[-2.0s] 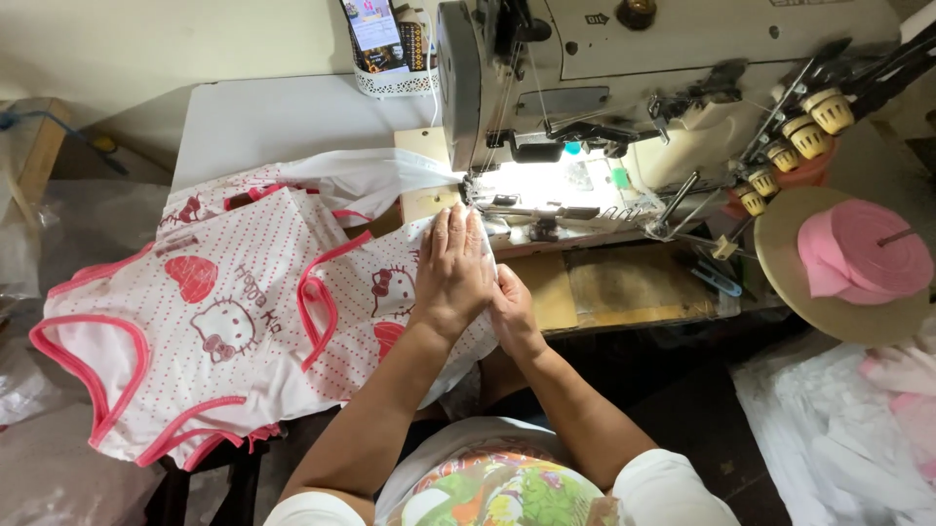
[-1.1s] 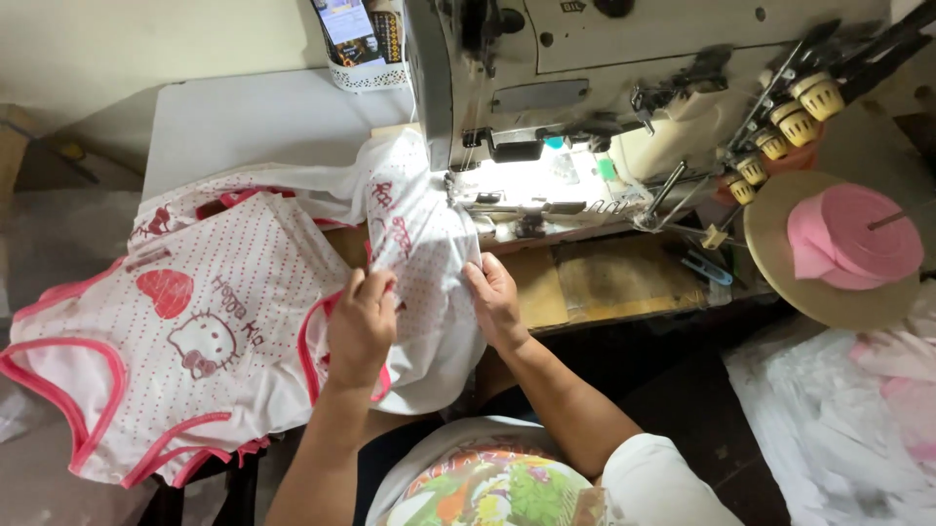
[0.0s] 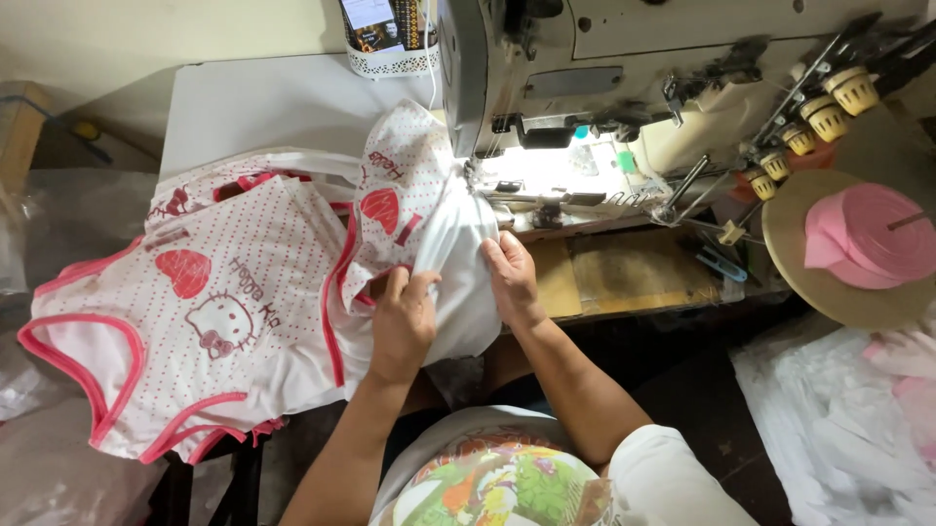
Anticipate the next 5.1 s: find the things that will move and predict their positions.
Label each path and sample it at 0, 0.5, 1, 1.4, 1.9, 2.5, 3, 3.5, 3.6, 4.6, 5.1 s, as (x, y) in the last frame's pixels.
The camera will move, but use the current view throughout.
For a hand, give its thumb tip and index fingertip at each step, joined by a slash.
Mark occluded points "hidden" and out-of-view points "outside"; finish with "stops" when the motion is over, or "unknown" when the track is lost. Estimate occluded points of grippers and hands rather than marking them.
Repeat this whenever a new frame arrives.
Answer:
white Hello Kitty tank top with pink trim: (424, 241) (422, 214) (411, 194) (399, 168) (382, 167) stops
white Hello Kitty tank top with pink trim: (202, 304) (202, 304) (202, 304) (202, 304) (202, 304) (208, 311) (414, 373) (427, 299) (426, 300) (398, 290) (404, 291)
left hand: (421, 290)/(436, 280) (401, 221)/(414, 212) (480, 261)/(486, 232) (463, 238)/(472, 211) (320, 316)/(319, 296) (276, 359)/(261, 326) (276, 323)/(280, 330) (457, 213)/(459, 187) (451, 216)/(462, 204) (489, 226)/(470, 191) (487, 254)/(474, 245)
right hand: (491, 240)/(492, 251) (486, 236)/(488, 246) (486, 230)/(487, 247) (492, 233)/(486, 240) (455, 280)/(447, 278) (312, 312)/(326, 308) (508, 251)/(519, 263) (479, 241)/(492, 208) (487, 240)/(491, 229) (494, 236)/(485, 247) (487, 247)/(483, 256)

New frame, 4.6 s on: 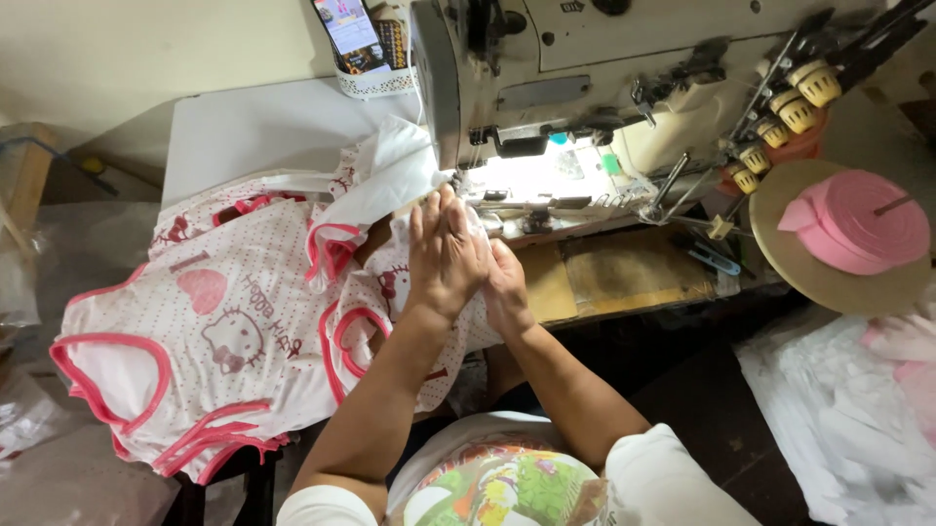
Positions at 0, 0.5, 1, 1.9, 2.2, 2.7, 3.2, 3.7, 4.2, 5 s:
white Hello Kitty tank top with pink trim: (395, 300) (401, 301) (425, 304) (417, 285) (411, 262) (410, 259) (413, 252) (416, 226) (398, 192) (383, 181)
left hand: (479, 233)/(459, 200) (478, 260)/(465, 252) (332, 252)/(296, 229) (358, 247)/(372, 242) (354, 207)/(363, 198) (424, 340)/(430, 332) (424, 301)/(435, 291) (397, 218)/(402, 220) (469, 249)/(473, 228) (347, 358)/(342, 349)
right hand: (484, 242)/(476, 254) (478, 253)/(475, 262) (478, 258)/(476, 266) (477, 260)/(476, 267) (478, 249)/(476, 256) (476, 245)/(477, 257) (477, 244)/(479, 255) (473, 239)/(473, 252) (476, 235)/(472, 255) (424, 309)/(411, 303)

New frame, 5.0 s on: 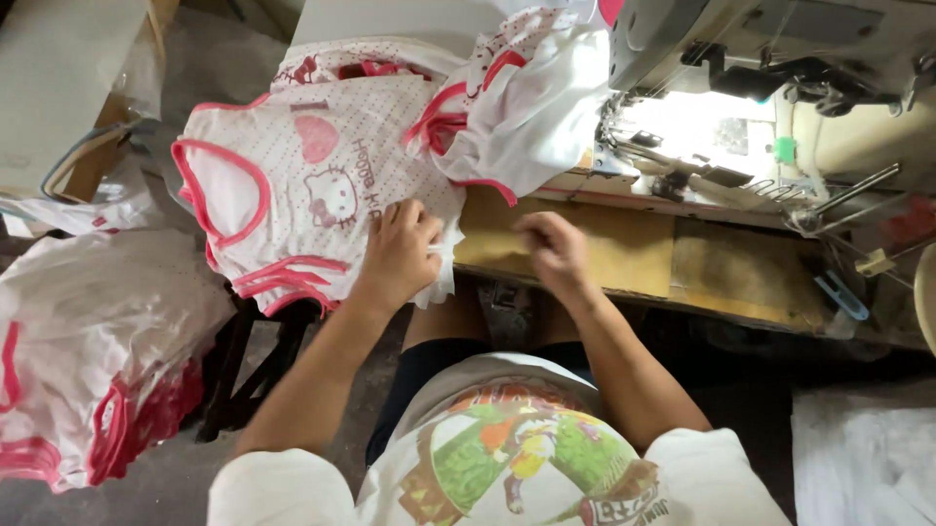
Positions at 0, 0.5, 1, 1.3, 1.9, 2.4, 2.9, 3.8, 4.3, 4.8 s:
white Hello Kitty tank top with pink trim: (319, 172) (332, 173) (500, 266) (531, 242) (505, 246) (502, 219) (529, 205) (541, 169) (547, 160) (552, 143)
left hand: (429, 256)/(428, 246) (344, 239)/(350, 214) (444, 175)/(455, 152) (605, 163)/(613, 139) (593, 162)/(603, 159) (617, 190)/(609, 138) (494, 198)/(512, 192) (521, 250)/(528, 235) (516, 202)/(546, 181) (523, 114)/(547, 100)
right hand: (525, 235)/(516, 224) (454, 209)/(440, 196) (621, 175)/(622, 180) (606, 177)/(628, 156) (601, 198)/(592, 213) (631, 173)/(617, 202) (599, 194)/(592, 211) (605, 185)/(599, 204) stops

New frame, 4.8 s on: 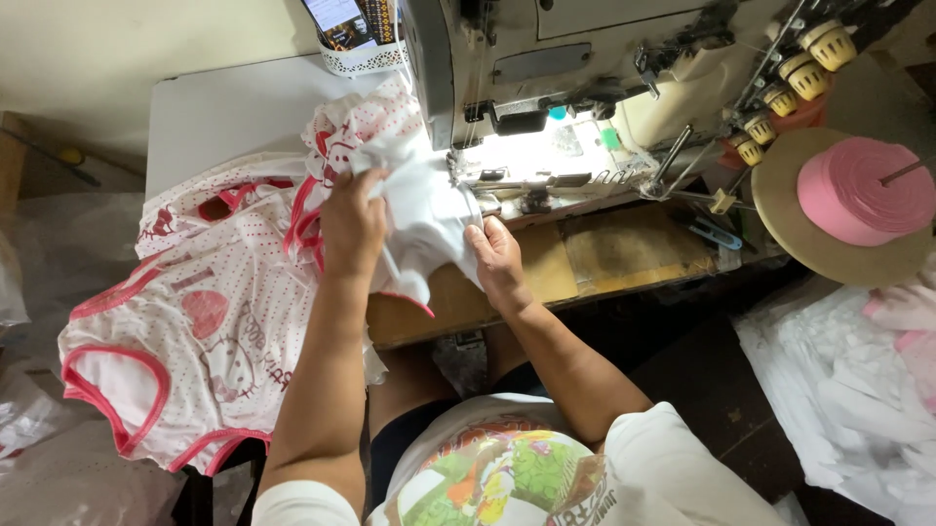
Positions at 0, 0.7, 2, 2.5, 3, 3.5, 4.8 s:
white Hello Kitty tank top with pink trim: (412, 205) (378, 195) (317, 174) stops
white Hello Kitty tank top with pink trim: (214, 333) (214, 333) (305, 393) (415, 322) (436, 311) (398, 302) (415, 247)
left hand: (372, 193)/(387, 173) (369, 201)/(385, 185) (247, 466)/(265, 445) (452, 232)/(443, 182) (450, 190)/(459, 188) (472, 236)/(465, 199) (406, 212)/(394, 189)
right hand: (474, 224)/(474, 239) (483, 224)/(475, 233) (464, 351)/(489, 373) (449, 231)/(438, 197) (479, 229)/(465, 235) (474, 257)/(470, 264) (477, 224)/(478, 241)

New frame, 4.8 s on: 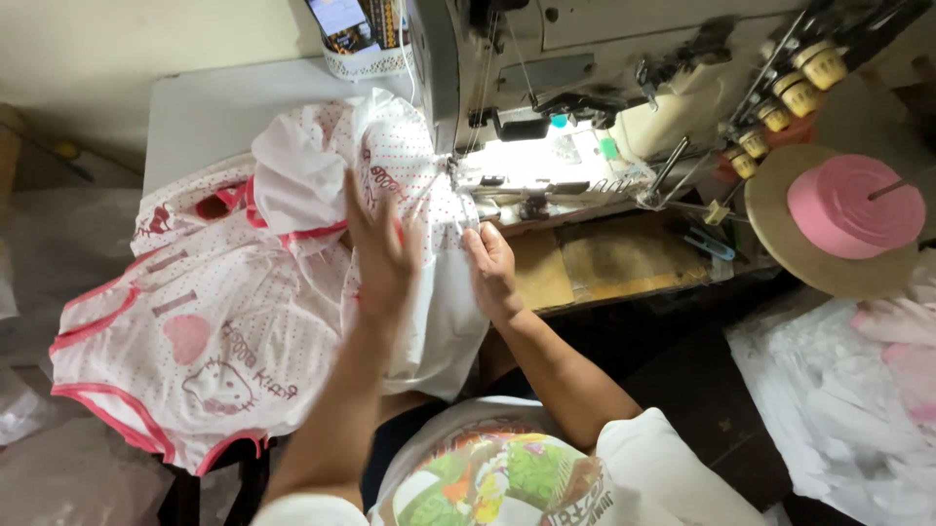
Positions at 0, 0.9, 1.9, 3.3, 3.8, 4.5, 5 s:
white Hello Kitty tank top with pink trim: (412, 248) (414, 231) (424, 235) (333, 176) (328, 163) stops
white Hello Kitty tank top with pink trim: (202, 345) (202, 345) (202, 345) (202, 345) (195, 352) (400, 422) (416, 322)
left hand: (405, 214)/(394, 191) (426, 285)/(438, 249) (406, 305)/(415, 281) (301, 259)/(297, 241) (314, 376)/(313, 368) (298, 462)/(282, 479) (453, 226)/(451, 179)
right hand: (474, 229)/(474, 246) (473, 225)/(473, 241) (484, 254)/(482, 267) (434, 275)/(430, 279) (332, 323)/(303, 332) (557, 318)/(549, 311) (456, 238)/(452, 203)

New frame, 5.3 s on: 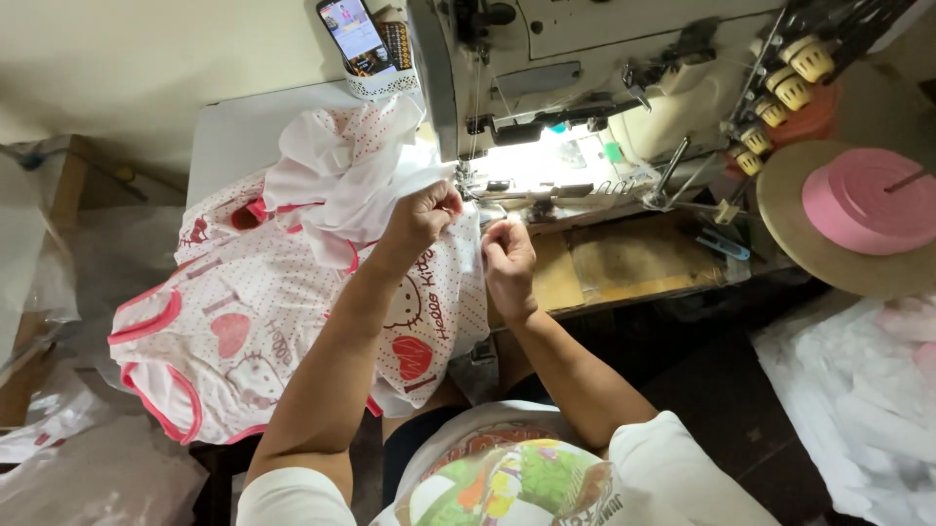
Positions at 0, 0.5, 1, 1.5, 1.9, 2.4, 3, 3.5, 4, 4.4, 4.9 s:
white Hello Kitty tank top with pink trim: (427, 310) (429, 309) (396, 295) (398, 283) (429, 270) (435, 243) (430, 238) (425, 220) (433, 226) (431, 229) (428, 214)
left hand: (452, 219)/(464, 213) (446, 210)/(466, 204) (470, 240)/(471, 217) (475, 214)/(460, 187) (452, 212)/(447, 182) (435, 186)/(420, 160) (410, 287)/(428, 266) (398, 215)/(411, 201) (423, 280)/(413, 211) (421, 296)/(435, 240) (435, 227)/(402, 205)
right hand: (487, 239)/(488, 234) (481, 243)/(476, 233) (477, 251)/(473, 266) (483, 222)/(478, 236) (477, 239)/(475, 252) (481, 227)/(478, 240) (485, 229)/(486, 246) (480, 231)/(478, 246) (486, 253)/(486, 234) (484, 235)/(496, 225) (483, 241)/(479, 252)

